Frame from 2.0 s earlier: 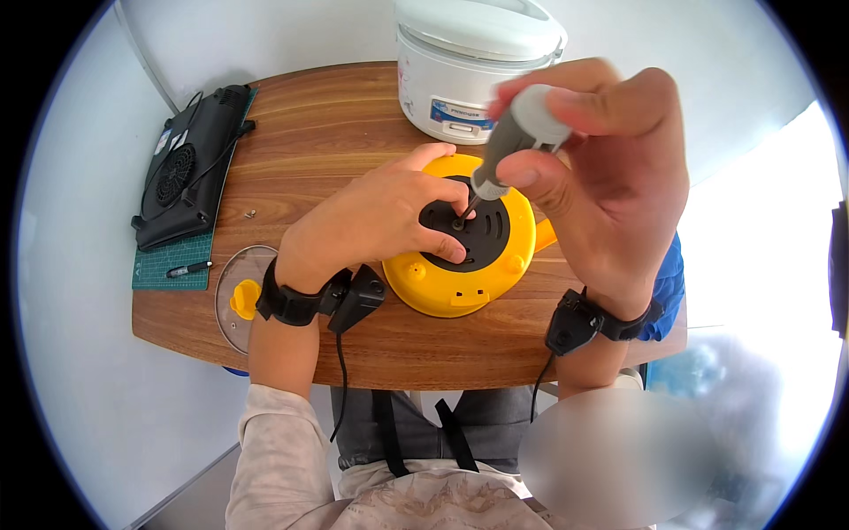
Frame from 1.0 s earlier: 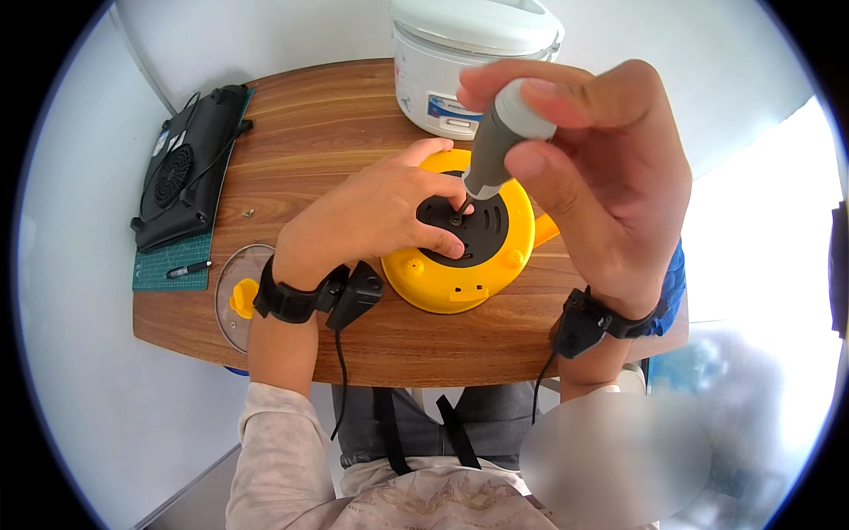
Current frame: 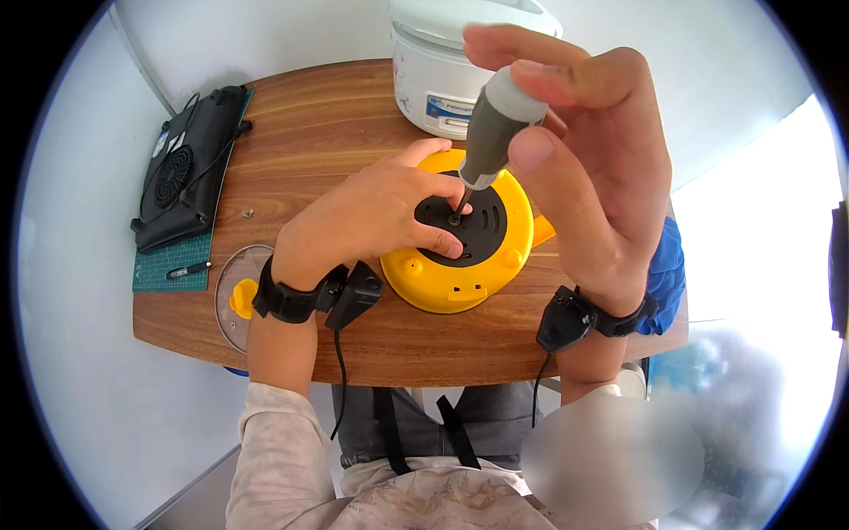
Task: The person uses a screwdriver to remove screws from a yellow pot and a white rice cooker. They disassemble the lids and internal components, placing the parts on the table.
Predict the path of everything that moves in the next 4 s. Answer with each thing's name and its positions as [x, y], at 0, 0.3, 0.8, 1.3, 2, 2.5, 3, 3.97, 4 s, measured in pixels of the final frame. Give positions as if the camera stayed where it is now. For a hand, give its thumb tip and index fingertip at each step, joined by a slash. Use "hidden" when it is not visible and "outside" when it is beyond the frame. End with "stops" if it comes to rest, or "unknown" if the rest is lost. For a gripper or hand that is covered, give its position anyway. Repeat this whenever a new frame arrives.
grey-handled screwdriver: [494, 135] [512, 148] [507, 150] [501, 143] [515, 147] [502, 147] [506, 137] [524, 145] [522, 143]
right hand: [485, 163]/[534, 82] [508, 169]/[580, 99] [518, 174]/[562, 107] [509, 163]/[559, 99] [520, 168]/[569, 117] [519, 167]/[549, 111] [548, 139]/[525, 72] [589, 125]/[544, 72] [590, 123]/[543, 67]

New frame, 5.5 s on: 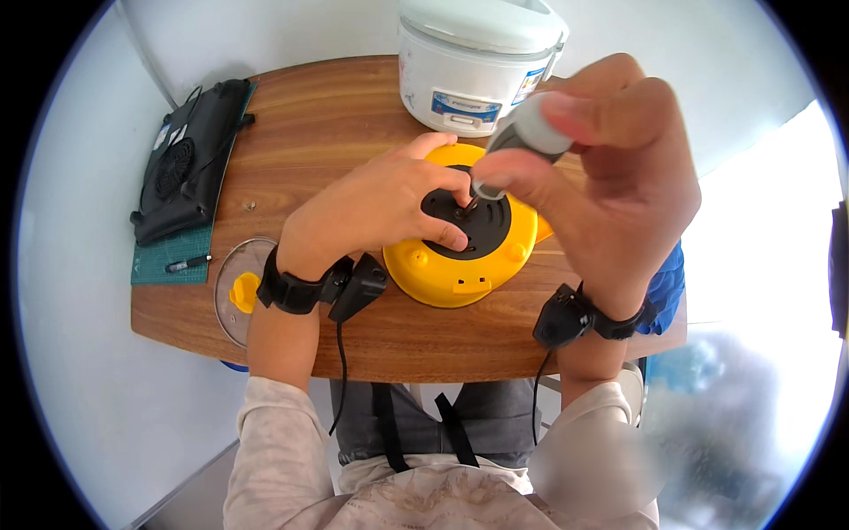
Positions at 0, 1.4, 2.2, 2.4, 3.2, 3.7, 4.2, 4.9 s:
grey-handled screwdriver: [513, 151] [574, 306] [601, 391] [587, 371] [554, 350] [572, 373] [572, 382] [566, 386]
yellow electric pot: [460, 231] [459, 228] [448, 320] [451, 318] [448, 294] [444, 303] stops
glass lid with yellow knob: [249, 291] [249, 291] [249, 291] [249, 291] [249, 291] [258, 288] [249, 281] [437, 279]
left hand: [457, 241]/[453, 204] [425, 179]/[389, 146] [333, 294]/[340, 247] [354, 321]/[342, 249] [310, 321]/[297, 273] [255, 292]/[237, 276] [235, 287]/[224, 284] [439, 316]/[429, 278]
right hand: [495, 177]/[562, 117] [585, 226]/[561, 222] [573, 349]/[576, 291] [548, 367]/[560, 323] [527, 349]/[543, 316] [546, 368]/[561, 336] [552, 377]/[568, 345] [548, 379]/[566, 348]

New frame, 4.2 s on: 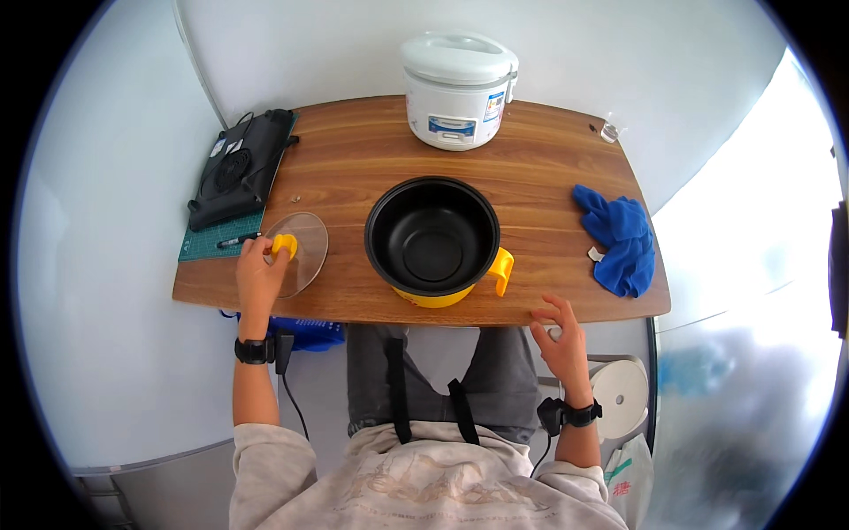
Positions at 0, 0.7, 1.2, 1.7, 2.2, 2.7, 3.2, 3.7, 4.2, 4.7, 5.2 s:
grey-handled screwdriver: [554, 333] [549, 336] [547, 334] [543, 333] [520, 298] [442, 262] [373, 198] [428, 241] [510, 283] [516, 258] [542, 199]
yellow electric pot: [432, 242] [432, 242] [432, 242] [432, 242] [430, 249] [367, 188] [325, 141] stops
glass lid with yellow knob: [292, 252] [431, 233] [424, 232] [425, 231] [314, 115] stops
left hand: [283, 249]/[273, 248] [427, 231]/[421, 211] [425, 226]/[420, 207] [416, 227]/[412, 204] [376, 272]/[362, 247] [323, 257]/[325, 239] [317, 302]/[316, 289] [328, 312]/[320, 294] [321, 296]/[318, 276] [323, 295]/[313, 284] [362, 221]/[360, 215]
right hand: [535, 327]/[547, 300] [532, 329]/[544, 300] [533, 327]/[545, 301] [527, 328]/[541, 299] [494, 284]/[507, 266] [395, 208]/[410, 206] [329, 153]/[352, 155] [385, 201]/[396, 185] [499, 226]/[505, 210] [494, 219]/[495, 204] [518, 170]/[517, 164]

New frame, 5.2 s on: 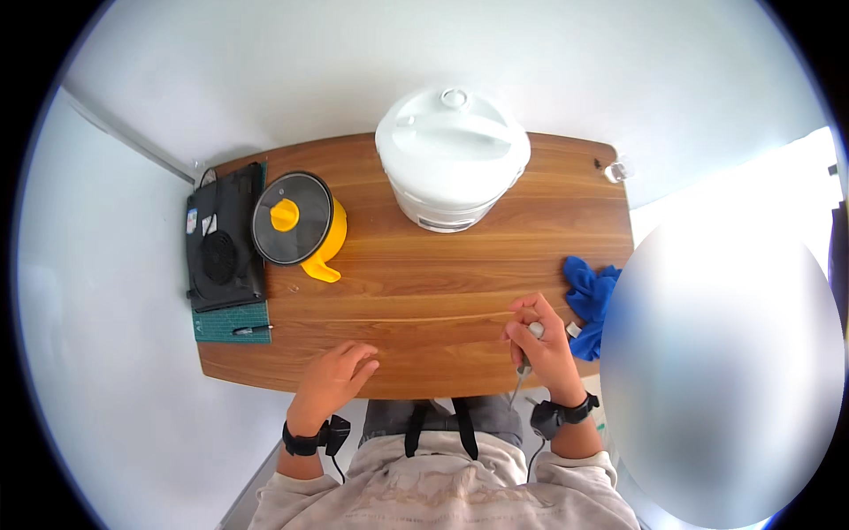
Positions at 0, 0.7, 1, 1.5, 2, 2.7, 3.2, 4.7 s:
grey-handled screwdriver: [525, 364] [642, 350] [656, 340] [649, 351] [643, 342] [628, 358] [614, 371] hidden
white rice cooker lid: [452, 143] [452, 143] [452, 135] [441, 144] [464, 127] [487, 320] [513, 333] [461, 326]
left hand: [375, 366]/[370, 351] [445, 147]/[451, 117] [449, 140]/[457, 106] [437, 137]/[445, 115] [424, 108]/[439, 77] [422, 369]/[423, 318] [391, 294]/[431, 280] [428, 344]/[417, 337]
right hand: [511, 326]/[511, 310] [632, 335]/[634, 325] [646, 328]/[650, 319] [640, 336]/[642, 328] [632, 332]/[635, 323] [594, 338]/[579, 292] [584, 335]/[573, 310] [490, 299]/[486, 287]

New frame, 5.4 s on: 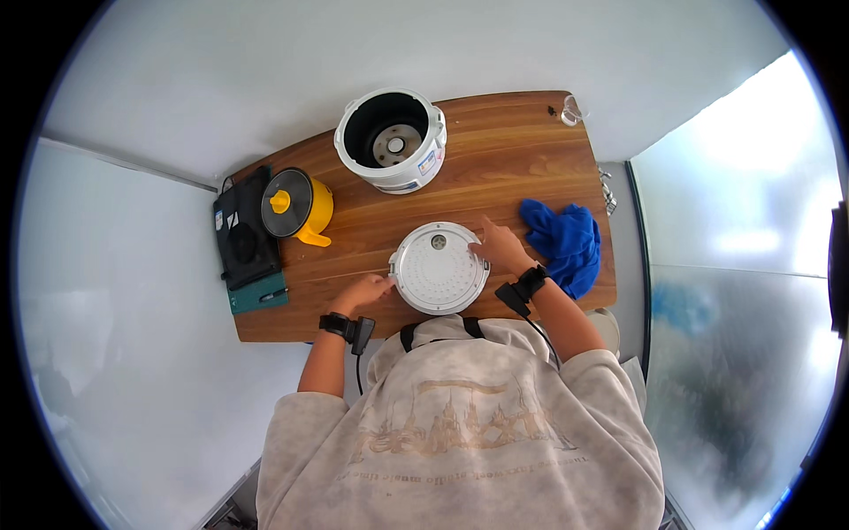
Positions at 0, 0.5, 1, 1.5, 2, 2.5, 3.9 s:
grey-handled screwdriver: hidden hidden [520, 273] [523, 290] [511, 248] [470, 234] [464, 233]
left hand: [393, 279]/[389, 291] [397, 245]/[395, 244] [420, 240]/[419, 225] [419, 252]/[422, 234] [421, 259]/[424, 240] [417, 266]/[438, 239] [417, 267]/[438, 239]
right hand: [471, 247]/[479, 225] [496, 258]/[499, 246] [514, 278]/[510, 261] [518, 263]/[523, 259] [507, 243]/[524, 236] [467, 231]/[481, 224] [458, 229]/[472, 225]

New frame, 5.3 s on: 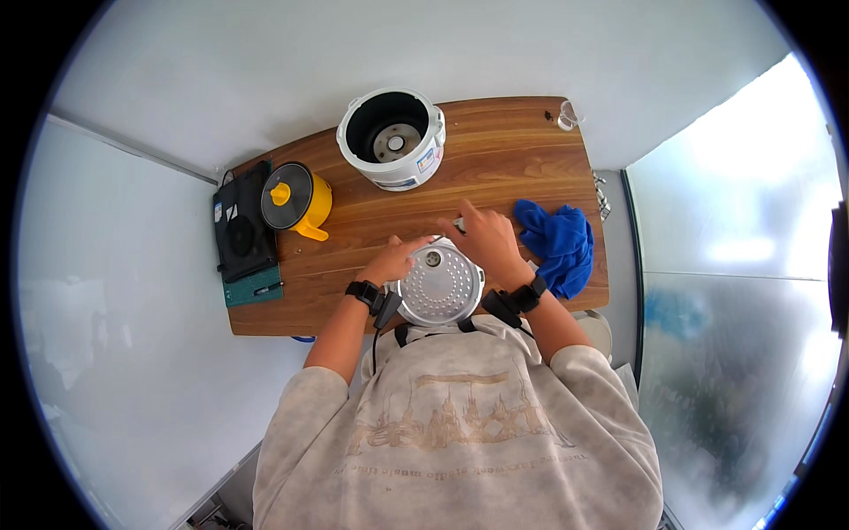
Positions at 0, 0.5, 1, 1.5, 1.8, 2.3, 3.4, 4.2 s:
grey-handled screwdriver: [455, 227] [448, 225] [453, 227] [437, 234] [438, 237] [438, 238] [432, 239] [456, 232]
left hand: [412, 264]/[431, 238] [417, 262]/[413, 232] [421, 268]/[414, 245] [422, 268]/[415, 242] [422, 267]/[416, 242] [419, 271]/[414, 247] [423, 268]/[417, 244] [427, 267]/[419, 242]
right hand: [443, 224]/[464, 221] [439, 223]/[463, 218] [449, 232]/[455, 218] [432, 237]/[434, 217] [432, 227]/[447, 218] [440, 230]/[449, 217] [440, 236]/[435, 223] [462, 238]/[461, 221]

